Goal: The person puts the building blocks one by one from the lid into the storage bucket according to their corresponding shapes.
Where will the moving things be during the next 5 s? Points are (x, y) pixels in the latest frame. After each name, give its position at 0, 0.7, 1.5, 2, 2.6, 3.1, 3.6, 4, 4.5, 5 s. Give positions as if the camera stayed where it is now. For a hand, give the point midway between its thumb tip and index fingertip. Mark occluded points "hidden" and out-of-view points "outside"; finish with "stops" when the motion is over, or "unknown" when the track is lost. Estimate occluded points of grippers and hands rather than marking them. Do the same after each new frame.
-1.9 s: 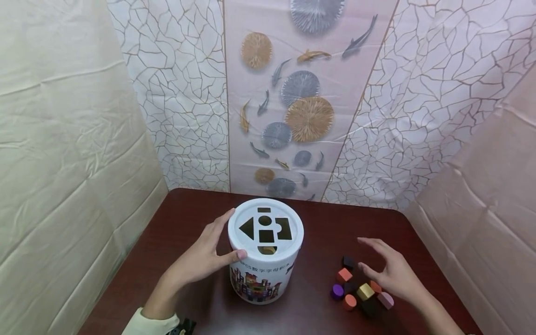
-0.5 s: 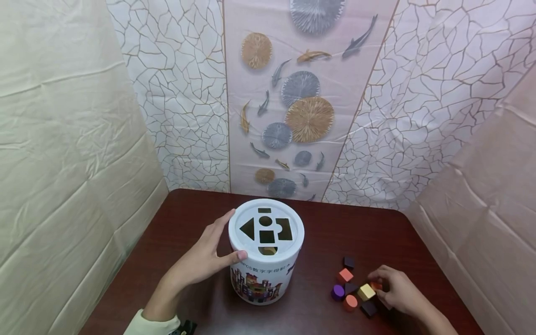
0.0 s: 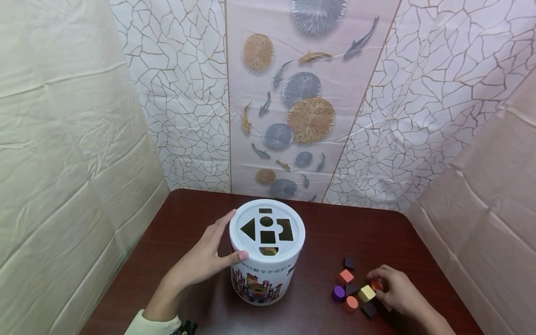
orange cube block: (377, 286) (370, 263) (361, 255) (354, 251) (349, 248) (340, 244) (329, 242) (324, 240) (317, 237) (308, 236)
right hand: (374, 284) (369, 261) (361, 253) (356, 248) (349, 244) (340, 241) (330, 237) (325, 237) (317, 234) (309, 232)

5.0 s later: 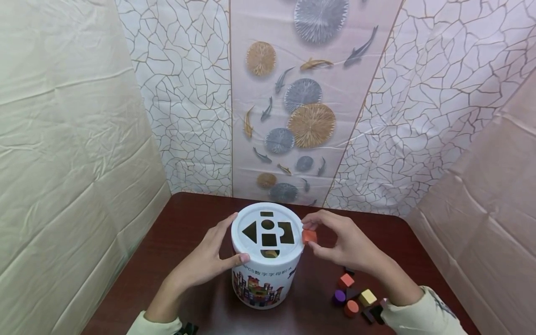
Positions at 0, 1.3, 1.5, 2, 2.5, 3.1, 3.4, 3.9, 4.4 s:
orange cube block: (309, 237) (287, 234) (284, 234) (278, 235) (273, 237) hidden hidden hidden hidden
right hand: (310, 234) (289, 231) (286, 231) (279, 231) (274, 233) (273, 233) (288, 233) (326, 235) (353, 248)

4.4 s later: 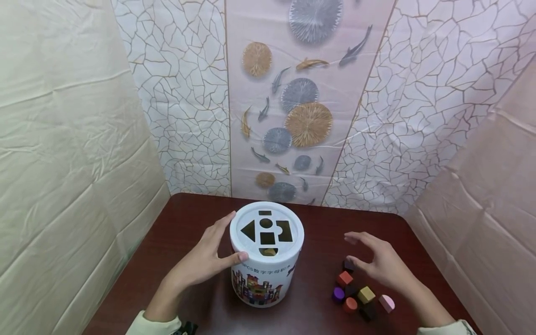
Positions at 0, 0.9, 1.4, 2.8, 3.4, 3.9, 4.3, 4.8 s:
pink semicircle block: (387, 302) (387, 302) (387, 303) (382, 304) (382, 295) (373, 283) (365, 275) (358, 268)
right hand: (350, 246) (381, 286) (385, 300) (386, 304) (386, 295) (378, 284) (371, 277) (364, 269)

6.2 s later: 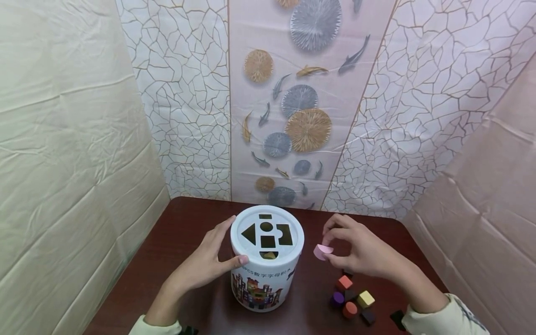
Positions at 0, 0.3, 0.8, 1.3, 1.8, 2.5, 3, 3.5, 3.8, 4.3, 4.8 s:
pink semicircle block: (323, 252) (320, 251) (309, 248) (299, 246) (284, 247) (270, 250) (267, 251) hidden hidden hidden hidden
right hand: (330, 253) (326, 251) (316, 249) (307, 247) (291, 247) (277, 251) (274, 252) (275, 251) (282, 252) (297, 249) (314, 249)

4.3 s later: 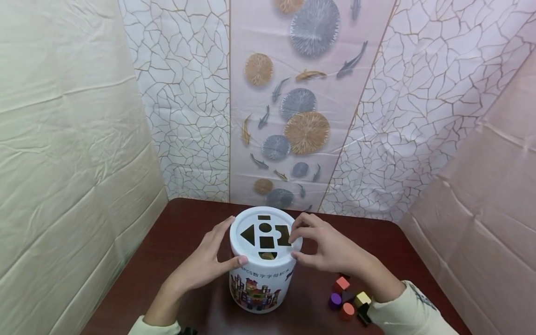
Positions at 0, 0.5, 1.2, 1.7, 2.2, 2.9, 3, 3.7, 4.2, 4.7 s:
right hand: (296, 249) (312, 249) (327, 252) (336, 255) (345, 263) (357, 277) (359, 280) (363, 291) (368, 298) (368, 297)

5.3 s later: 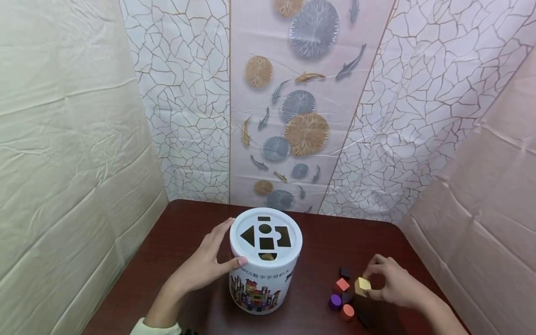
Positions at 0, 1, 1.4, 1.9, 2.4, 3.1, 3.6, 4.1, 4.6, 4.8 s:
yellow cube block: (363, 287) (349, 272) (340, 263) (333, 258) (324, 250) (316, 247) (309, 244) (305, 244) (298, 244) (296, 244)
right hand: (368, 287) (355, 273) (348, 265) (340, 259) (332, 251) (324, 247) (318, 245) (313, 244) (305, 244) (303, 244)

